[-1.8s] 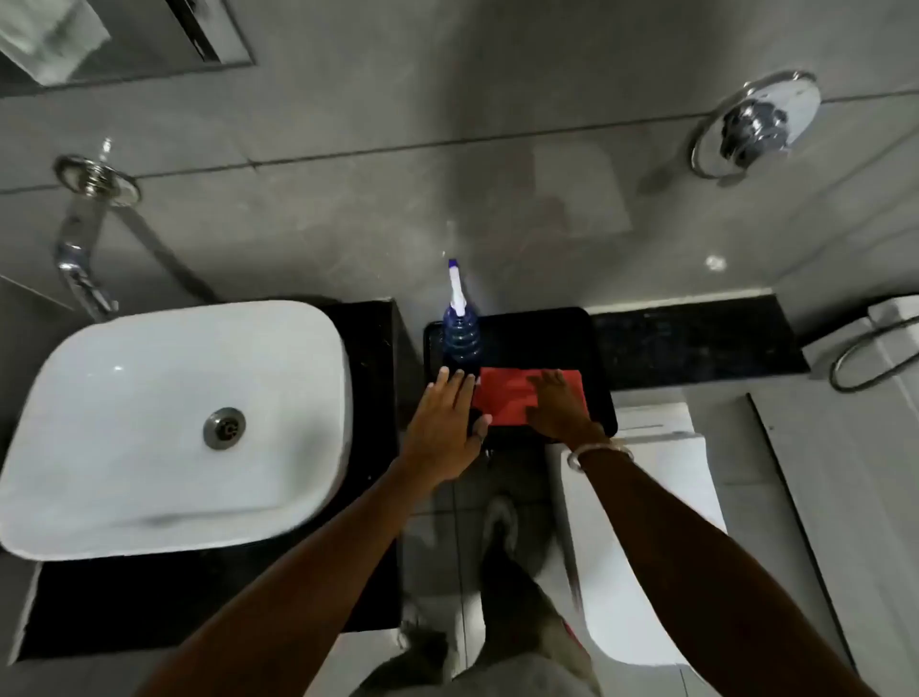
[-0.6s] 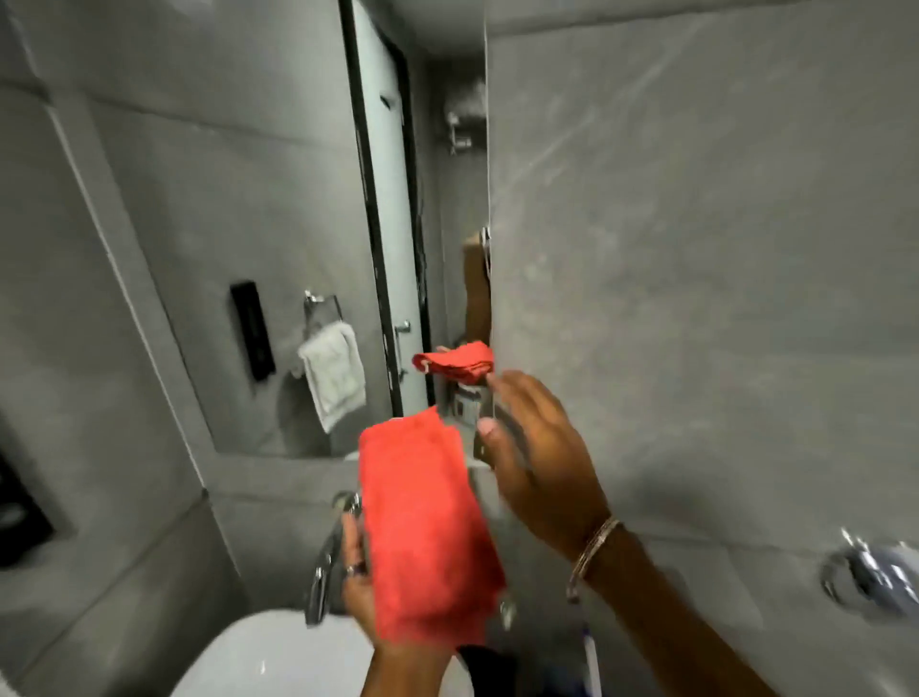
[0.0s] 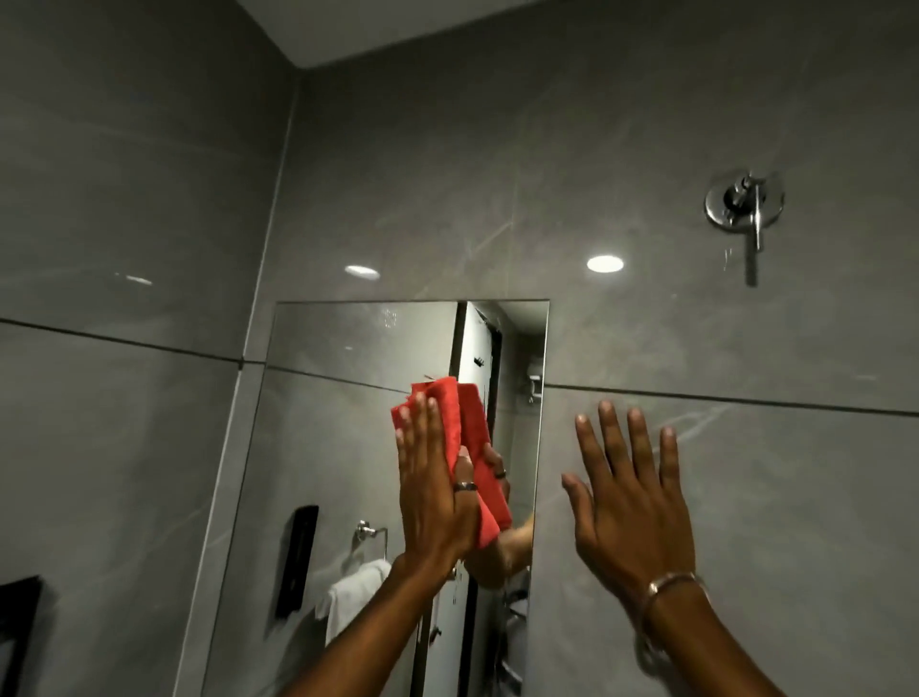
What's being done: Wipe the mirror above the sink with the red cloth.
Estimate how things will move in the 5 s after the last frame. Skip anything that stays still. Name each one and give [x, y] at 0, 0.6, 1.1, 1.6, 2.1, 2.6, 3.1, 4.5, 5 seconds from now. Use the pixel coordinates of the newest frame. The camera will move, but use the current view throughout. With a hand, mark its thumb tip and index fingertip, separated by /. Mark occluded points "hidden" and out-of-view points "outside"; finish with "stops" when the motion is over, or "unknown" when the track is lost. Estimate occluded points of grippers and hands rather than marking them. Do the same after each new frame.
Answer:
red cloth: [445, 453] [480, 368] [511, 385] [490, 336] [489, 560] [502, 381] [482, 608] [458, 378] [432, 354]
left hand: [456, 443]/[423, 400] [508, 365]/[502, 314] [547, 390]/[539, 333] [522, 321]/[499, 276] [528, 566]/[508, 504] [542, 370]/[517, 323] [533, 619]/[498, 553] [492, 372]/[476, 321] [462, 342]/[447, 293]
right hand: [575, 478]/[594, 416] [571, 487]/[591, 423] [570, 483]/[589, 423] [574, 484]/[589, 423] [570, 496]/[590, 437] [569, 501]/[590, 441] [562, 504]/[590, 450] [503, 344]/[497, 296] [452, 290]/[440, 265]

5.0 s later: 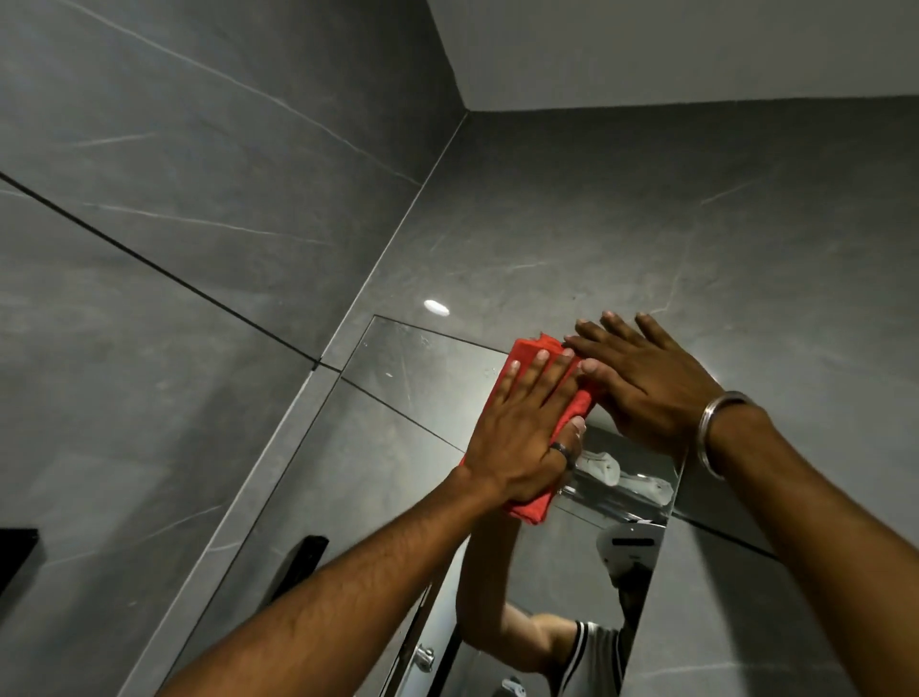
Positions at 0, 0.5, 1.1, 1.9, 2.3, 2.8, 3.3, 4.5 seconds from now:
red cloth: [534, 424] [444, 375] [384, 357] [381, 384] [323, 468] [332, 554] [207, 653] [349, 603]
left hand: [574, 422]/[572, 361] [466, 363]/[467, 317] [404, 339]/[402, 300] [397, 371]/[396, 332] [335, 462]/[339, 414] [351, 572]/[366, 514] [228, 638]/[226, 580] [389, 604]/[383, 538]
right hand: [587, 361]/[571, 328] [554, 351]/[530, 318] [510, 335]/[496, 299] [475, 323]/[475, 289] [446, 361]/[450, 320] [433, 384]/[438, 341] [416, 440]/[417, 391] [496, 584]/[488, 518]

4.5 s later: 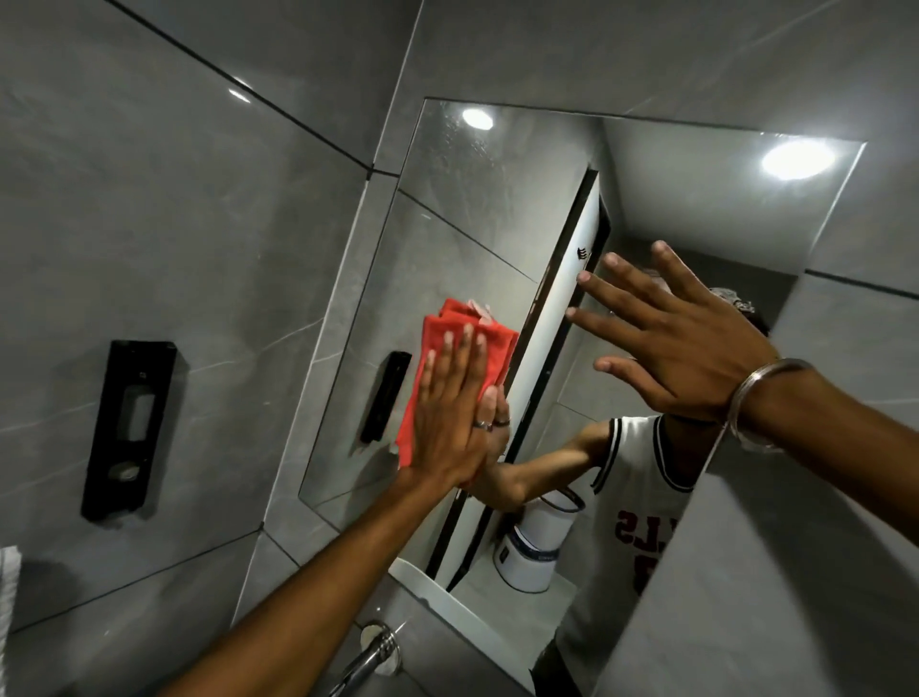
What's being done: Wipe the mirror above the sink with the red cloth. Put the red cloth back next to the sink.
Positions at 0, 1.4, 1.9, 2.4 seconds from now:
red cloth: [454, 385] [368, 503] [589, 652] outside
left hand: [490, 384]/[476, 332] [377, 501]/[361, 462] [635, 695]/[625, 625] outside
right hand: [598, 356]/[582, 303] [610, 482]/[611, 396] [614, 478]/[615, 396] outside/[626, 681]

